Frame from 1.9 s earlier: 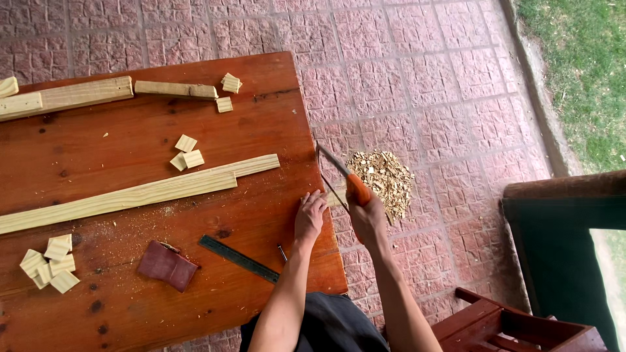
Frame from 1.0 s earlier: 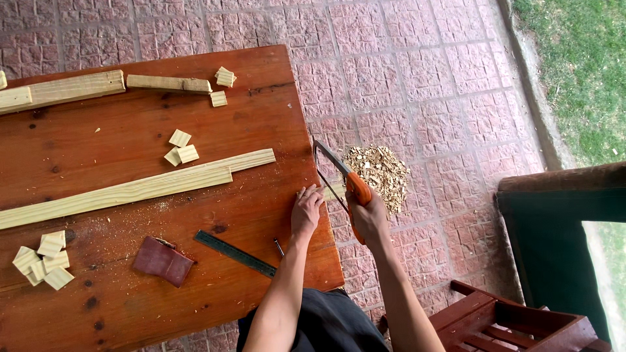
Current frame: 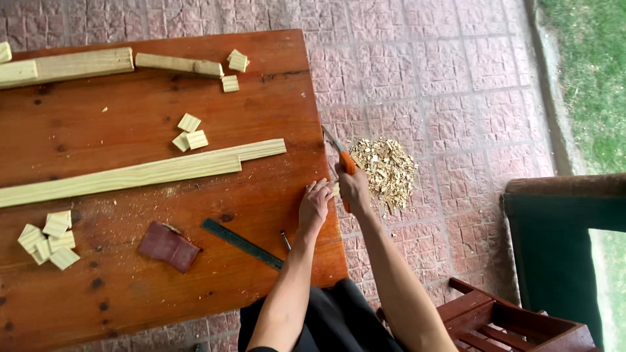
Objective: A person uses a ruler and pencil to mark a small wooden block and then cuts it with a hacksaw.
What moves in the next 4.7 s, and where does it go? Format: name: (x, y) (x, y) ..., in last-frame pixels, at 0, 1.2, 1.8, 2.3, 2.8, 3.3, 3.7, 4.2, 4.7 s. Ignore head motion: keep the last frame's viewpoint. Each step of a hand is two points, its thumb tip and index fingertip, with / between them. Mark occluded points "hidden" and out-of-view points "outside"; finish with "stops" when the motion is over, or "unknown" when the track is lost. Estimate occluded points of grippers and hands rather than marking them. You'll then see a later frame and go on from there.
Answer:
hacksaw with orange handle: (343, 160) (347, 167) (352, 171) (345, 164) (344, 167) (355, 180) (345, 163) (350, 174) (346, 172)
right hand: (339, 168)/(340, 175) (345, 179)/(345, 186) (349, 185)/(347, 193) (339, 175)/(338, 183) (336, 177)/(336, 186) (351, 189)/(351, 203) (338, 170)/(340, 179) (345, 187)/(350, 201) (341, 183)/(343, 190)

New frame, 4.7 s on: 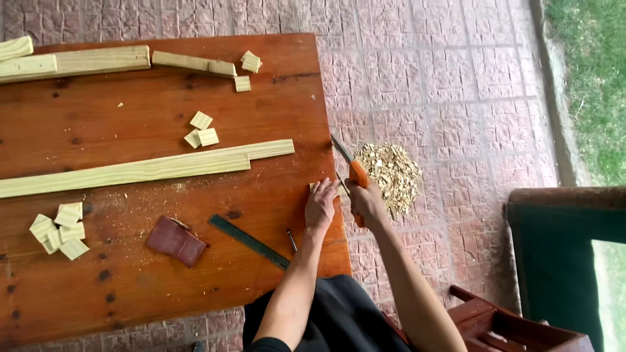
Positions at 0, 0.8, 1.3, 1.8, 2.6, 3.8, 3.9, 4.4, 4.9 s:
hacksaw with orange handle: (355, 171) (358, 175) (348, 159) (361, 171) (355, 169) (361, 179) (365, 183) (356, 172) (368, 185)
right hand: (350, 182)/(352, 189) (354, 188)/(356, 197) (340, 165)/(341, 172) (353, 183)/(359, 195) (348, 179)/(349, 187) (355, 190)/(355, 191) (359, 196)/(363, 197) (350, 179)/(351, 191) (363, 198)/(366, 215)

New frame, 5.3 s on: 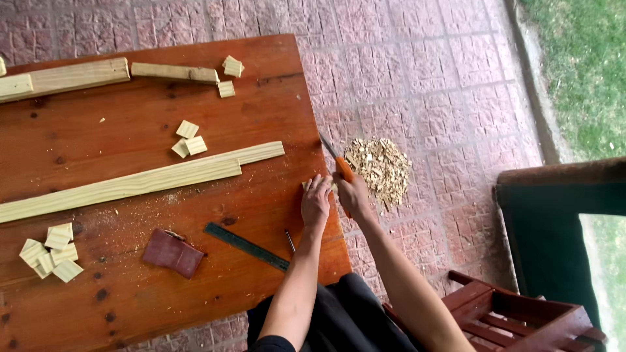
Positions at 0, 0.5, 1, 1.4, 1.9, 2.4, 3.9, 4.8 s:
hacksaw with orange handle: (341, 168) (359, 179) (342, 171) (342, 167) (357, 182) (347, 171) (350, 176) (354, 179)
right hand: (336, 176)/(339, 187) (357, 188)/(357, 202) (337, 183)/(341, 193) (338, 177)/(340, 188) (351, 194)/(356, 207) (341, 180)/(342, 191) (347, 193)/(348, 203) (351, 194)/(354, 206)

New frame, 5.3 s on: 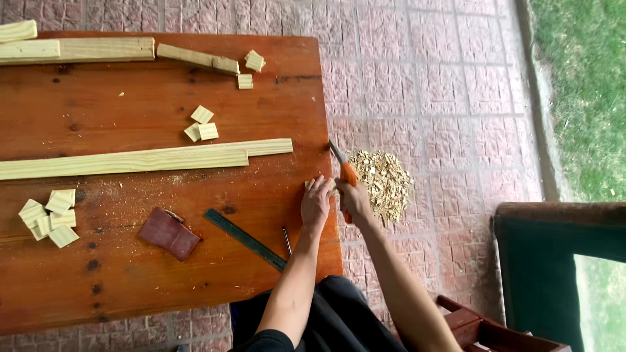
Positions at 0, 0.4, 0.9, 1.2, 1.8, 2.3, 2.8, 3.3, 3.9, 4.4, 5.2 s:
hacksaw with orange handle: (347, 174) (363, 190) (348, 174) (356, 186) (359, 191) (352, 173) (352, 183) (356, 191) (352, 185) (349, 186) (347, 174)
right hand: (338, 180)/(338, 190) (358, 206)/(359, 218) (342, 187)/(342, 197) (349, 201)/(352, 215) (351, 205)/(354, 217) (344, 176)/(345, 189) (346, 194)/(347, 206) (348, 206)/(350, 218) (346, 195)/(348, 207) (343, 201)/(345, 212) (340, 183)/(340, 193)

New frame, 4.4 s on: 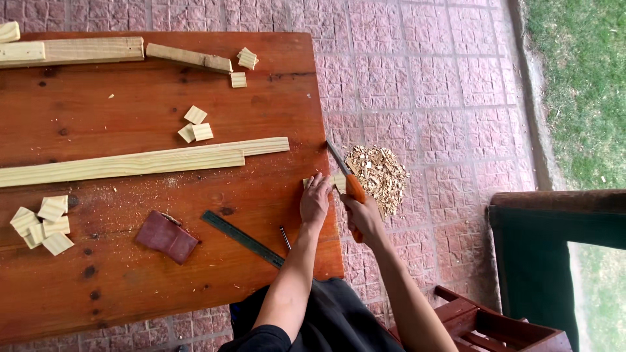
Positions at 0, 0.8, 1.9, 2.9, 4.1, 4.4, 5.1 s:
hacksaw with orange handle: (350, 183) (347, 171) (346, 173) (351, 177) (355, 184) (348, 173) (361, 190)
right hand: (344, 198)/(347, 209) (341, 180)/(341, 190) (339, 184)/(340, 194) (345, 188)/(345, 198) (348, 197)/(349, 208) (338, 182)/(339, 192) (356, 202)/(354, 216)

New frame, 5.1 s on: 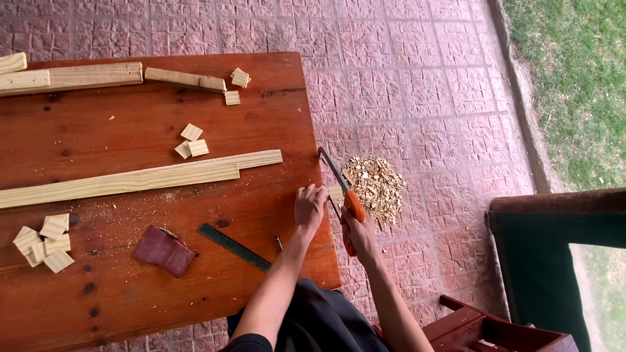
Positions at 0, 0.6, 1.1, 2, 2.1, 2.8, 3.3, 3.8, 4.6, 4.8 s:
hacksaw with orange handle: (348, 197) (346, 193) (348, 193) (337, 182) (339, 184) (337, 180) (334, 182) (334, 186) (336, 183) (329, 184)
right hand: (344, 208)/(342, 222) (343, 203)/(341, 218) (342, 203)/(340, 214) (331, 197)/(330, 205) (335, 196)/(333, 204) (333, 192)/(330, 202) (329, 192)/(329, 202) (330, 199)/(330, 210) (333, 196)/(333, 205) (323, 196)/(324, 206)

